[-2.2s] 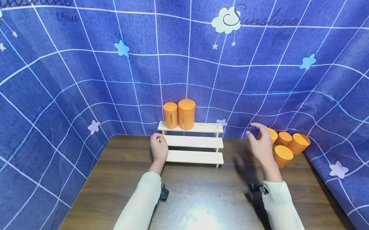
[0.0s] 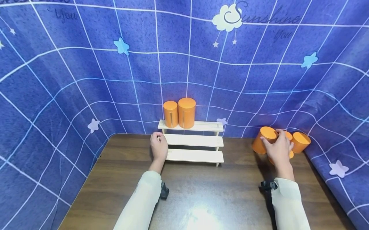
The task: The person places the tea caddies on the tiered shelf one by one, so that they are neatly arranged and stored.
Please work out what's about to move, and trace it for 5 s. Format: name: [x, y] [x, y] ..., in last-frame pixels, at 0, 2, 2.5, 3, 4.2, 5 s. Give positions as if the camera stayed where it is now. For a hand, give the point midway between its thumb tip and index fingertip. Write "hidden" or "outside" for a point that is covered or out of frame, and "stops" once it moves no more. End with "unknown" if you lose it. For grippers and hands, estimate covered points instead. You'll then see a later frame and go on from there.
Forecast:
tall orange tea caddy: [264, 140] hidden [262, 139] [253, 136] [228, 132] [219, 128]

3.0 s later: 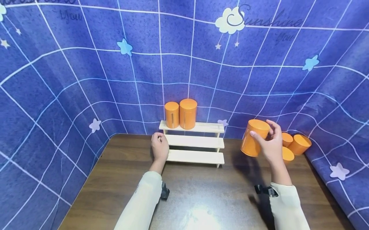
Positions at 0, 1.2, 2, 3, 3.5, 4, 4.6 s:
tall orange tea caddy: [255, 137] [232, 133] [221, 129] [217, 124] [212, 119] [211, 117] [209, 116]
right hand: [255, 127] [234, 130] [222, 127] [215, 119] [210, 119] [207, 120] [210, 121]

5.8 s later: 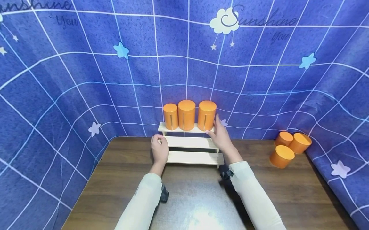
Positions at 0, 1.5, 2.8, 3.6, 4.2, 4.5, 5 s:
right hand: [208, 122] [221, 127] [249, 132] [262, 139] [271, 146] [274, 149] [278, 151]

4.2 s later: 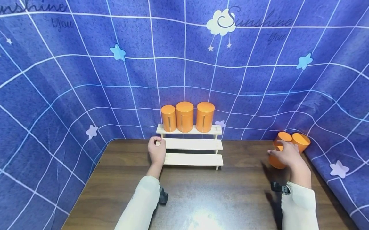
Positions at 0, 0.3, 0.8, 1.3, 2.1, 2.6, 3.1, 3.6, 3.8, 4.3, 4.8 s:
short wide orange tea caddy: [277, 159] [277, 158] [277, 157] [276, 156] [272, 145] [270, 146] [269, 145] [265, 146] [263, 145] [257, 145] [251, 142]
right hand: [269, 146] [272, 150] [277, 151] [274, 149] [270, 138] [268, 138] [264, 138] [259, 139] [257, 138] [251, 138] [246, 135]

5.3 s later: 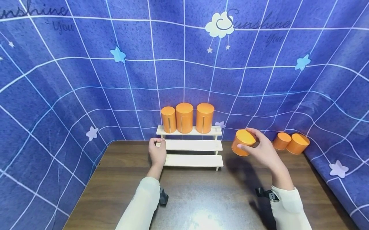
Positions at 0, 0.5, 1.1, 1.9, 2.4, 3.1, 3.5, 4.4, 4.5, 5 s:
short wide orange tea caddy: [243, 142] [239, 143] [230, 145] [218, 146] [209, 144] [197, 146] [189, 147] [179, 146] [179, 145] [177, 143]
right hand: [239, 137] [234, 138] [225, 141] [213, 144] [206, 144] [195, 146] [186, 147] [177, 144] stops

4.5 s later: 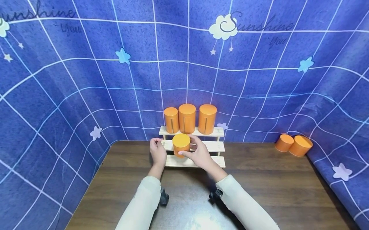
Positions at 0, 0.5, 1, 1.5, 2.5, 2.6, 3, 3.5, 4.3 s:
short wide orange tea caddy: [182, 145] [180, 144] [179, 144] [176, 142] stops
right hand: [179, 144] [177, 146] [177, 146] [175, 147] [173, 147] [173, 148] [173, 147] [177, 146] [196, 151]

